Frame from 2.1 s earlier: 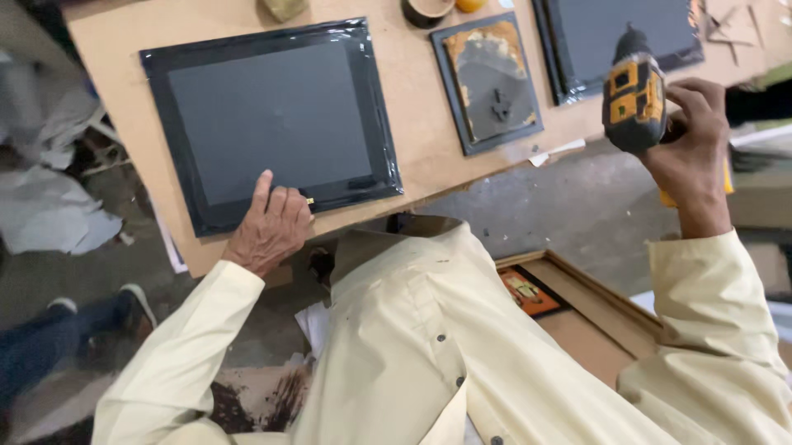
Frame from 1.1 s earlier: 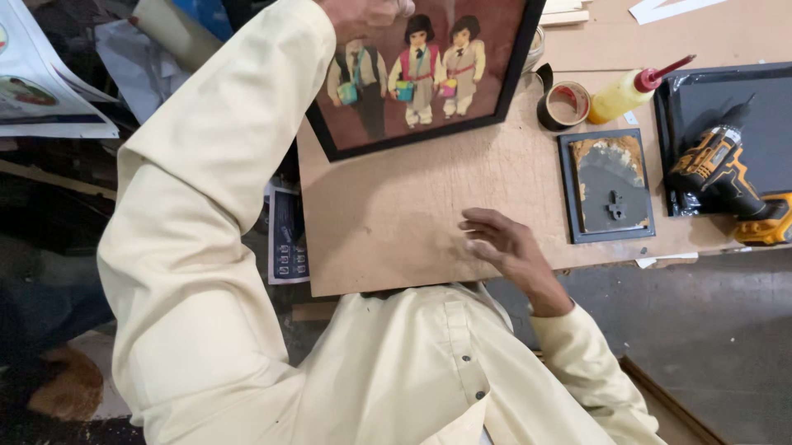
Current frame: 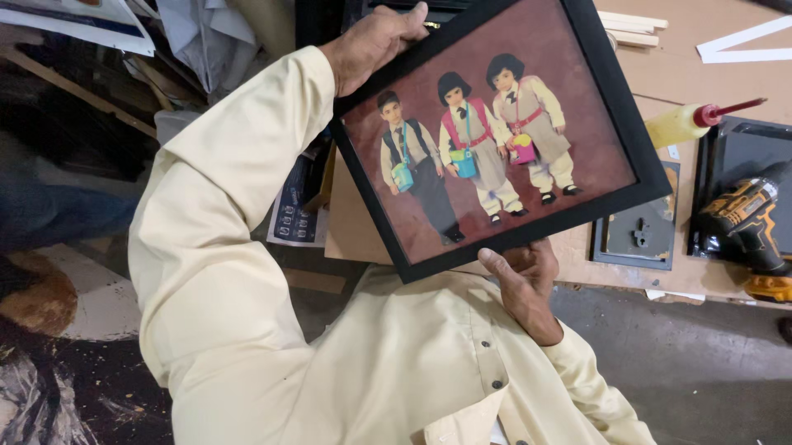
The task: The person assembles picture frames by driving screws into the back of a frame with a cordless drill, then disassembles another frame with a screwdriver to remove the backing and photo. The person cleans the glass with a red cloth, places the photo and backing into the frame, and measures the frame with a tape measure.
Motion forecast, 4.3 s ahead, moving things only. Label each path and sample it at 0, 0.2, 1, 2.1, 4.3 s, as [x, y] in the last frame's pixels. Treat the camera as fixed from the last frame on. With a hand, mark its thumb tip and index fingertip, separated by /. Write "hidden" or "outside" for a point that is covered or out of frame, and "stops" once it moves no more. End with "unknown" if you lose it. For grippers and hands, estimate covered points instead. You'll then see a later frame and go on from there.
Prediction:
black framed photo of three children: [493, 130] [496, 133] outside hidden hidden
left hand: [424, 5]/[446, 52] [424, 47]/[434, 69] outside unknown
right hand: [484, 254]/[506, 223] [495, 241]/[515, 216] [539, 49]/[565, 12] [484, 279]/[481, 256] [735, 204]/[755, 181]

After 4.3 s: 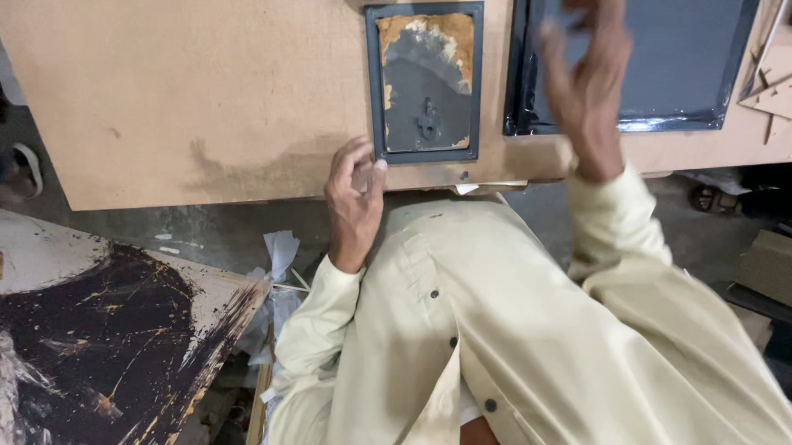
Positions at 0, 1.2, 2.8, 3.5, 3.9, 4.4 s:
yellow-handled screwdriver: hidden [784, 22] hidden [476, 216] [493, 199] [492, 181]
left hand: [383, 165]/[373, 147] [393, 151]/[391, 134] [418, 170]/[387, 109] [457, 154]/[430, 75] [462, 146]/[429, 73] [462, 147]/[434, 77]
right hand: [518, 61]/[548, 19] [447, 215]/[451, 187] [706, 84]/[773, 16] [478, 238]/[486, 210] [498, 218]/[500, 189] [497, 199]/[495, 175]

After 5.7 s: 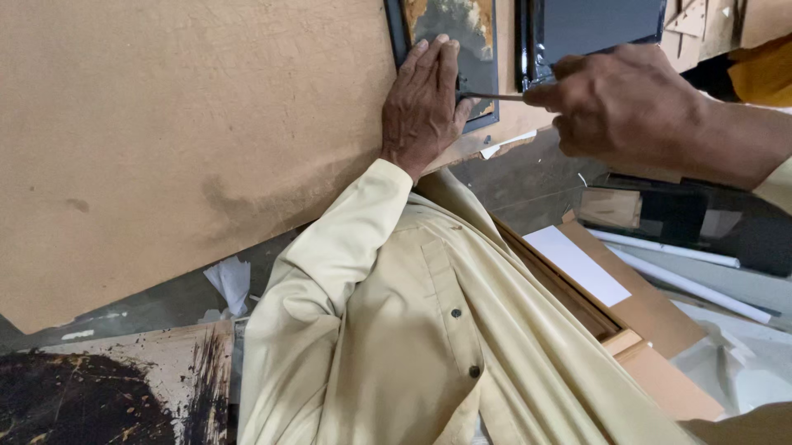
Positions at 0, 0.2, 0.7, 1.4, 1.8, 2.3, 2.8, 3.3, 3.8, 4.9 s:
yellow-handled screwdriver: [526, 99] [534, 97] [523, 99] [544, 103] [545, 112] [553, 138] [556, 127] [548, 113] [548, 112] hidden
left hand: [475, 103]/[452, 40] [472, 100]/[453, 38] [488, 105]/[483, 85] [478, 99]/[474, 92] [468, 112]/[472, 73] [469, 112]/[468, 62] [461, 106]/[467, 58] [464, 107]/[467, 59] [463, 107]/[468, 61] [500, 68]/[506, 6]
right hand: [562, 119]/[543, 94] [547, 111]/[540, 99] [573, 113]/[592, 96] [566, 138]/[577, 104] [577, 147]/[563, 106] [577, 171]/[568, 135] [581, 164]/[571, 128] [568, 128]/[580, 111] [566, 142]/[557, 127] outside

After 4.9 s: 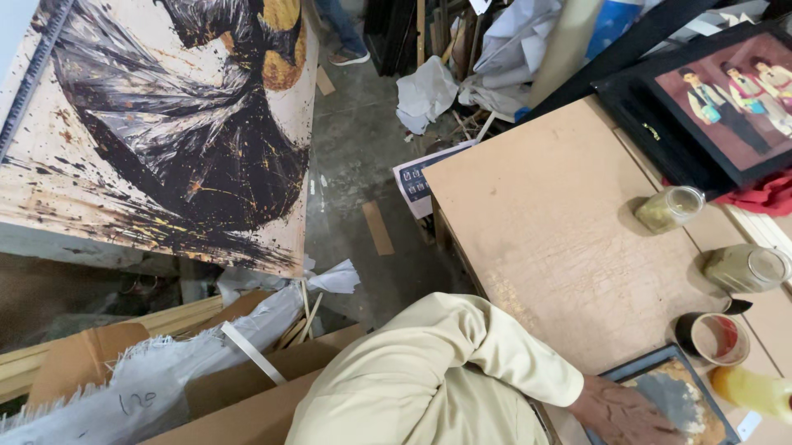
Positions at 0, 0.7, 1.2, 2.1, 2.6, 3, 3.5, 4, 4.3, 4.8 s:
left hand: outside [616, 424]/[639, 391] outside/[661, 406] outside/[662, 406] stops
right hand: [727, 409]/[790, 411] outside outside outside outside outside outside outside outside outside

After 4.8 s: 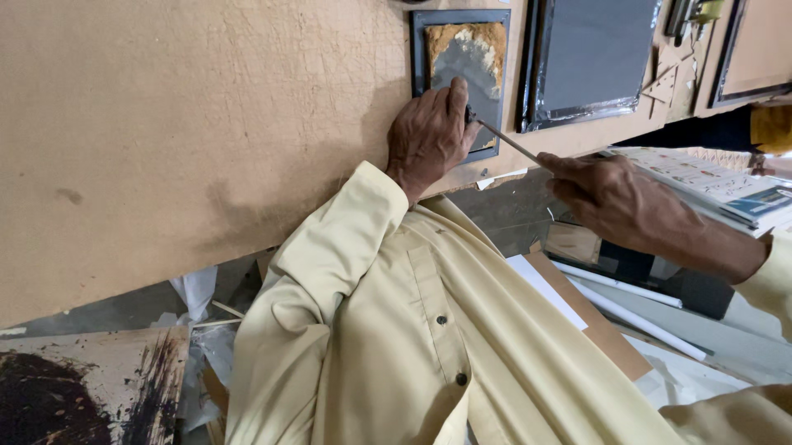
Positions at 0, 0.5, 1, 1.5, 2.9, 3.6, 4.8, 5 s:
yellow-handled screwdriver: [540, 162] [545, 154] [542, 141] [534, 139] [525, 175] [493, 178] [519, 147] [533, 134]
left hand: [477, 126]/[460, 78] [475, 123]/[461, 80] [475, 121]/[460, 80] [475, 123]/[461, 82] [473, 132]/[454, 83] [460, 133]/[451, 90] [469, 133]/[455, 90] [470, 133]/[456, 88]
right hand: [553, 186]/[535, 157] [551, 159]/[540, 155] [552, 140]/[543, 139] [549, 154]/[538, 146] [532, 213]/[533, 179] [487, 217]/[498, 178] [548, 177]/[533, 150] [570, 173]/[541, 134]

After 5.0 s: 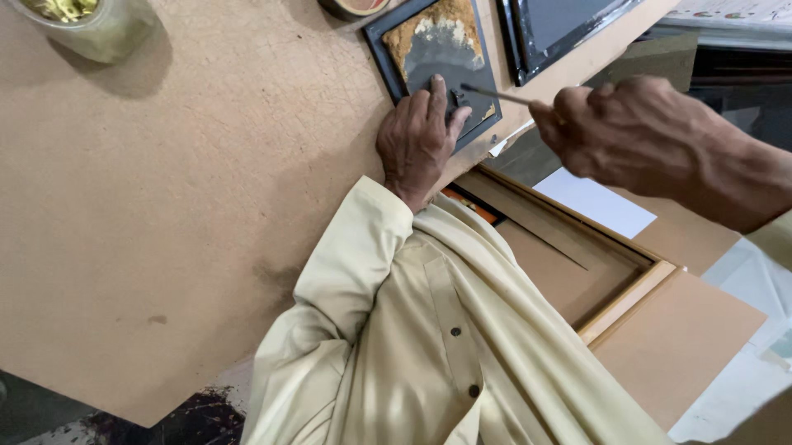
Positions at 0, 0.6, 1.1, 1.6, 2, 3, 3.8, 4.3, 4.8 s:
yellow-handled screwdriver: [530, 104] [507, 86] [496, 81] [498, 85] [481, 81] [483, 85] [481, 83] [521, 131] [502, 136]
left hand: [466, 112]/[437, 74] [467, 116]/[435, 71] [446, 126]/[431, 75] [462, 119]/[435, 111] [444, 118]/[423, 125] [445, 130]/[422, 92] [458, 109]/[428, 119] [454, 132]/[432, 102] [449, 128]/[430, 108]
right hand: [580, 133]/[538, 102] [499, 96]/[502, 85] [487, 98]/[490, 84] [485, 102]/[497, 88] [459, 106]/[484, 80] [462, 110]/[485, 86] [461, 111]/[483, 85] [515, 146]/[521, 118] [514, 164]/[511, 131]

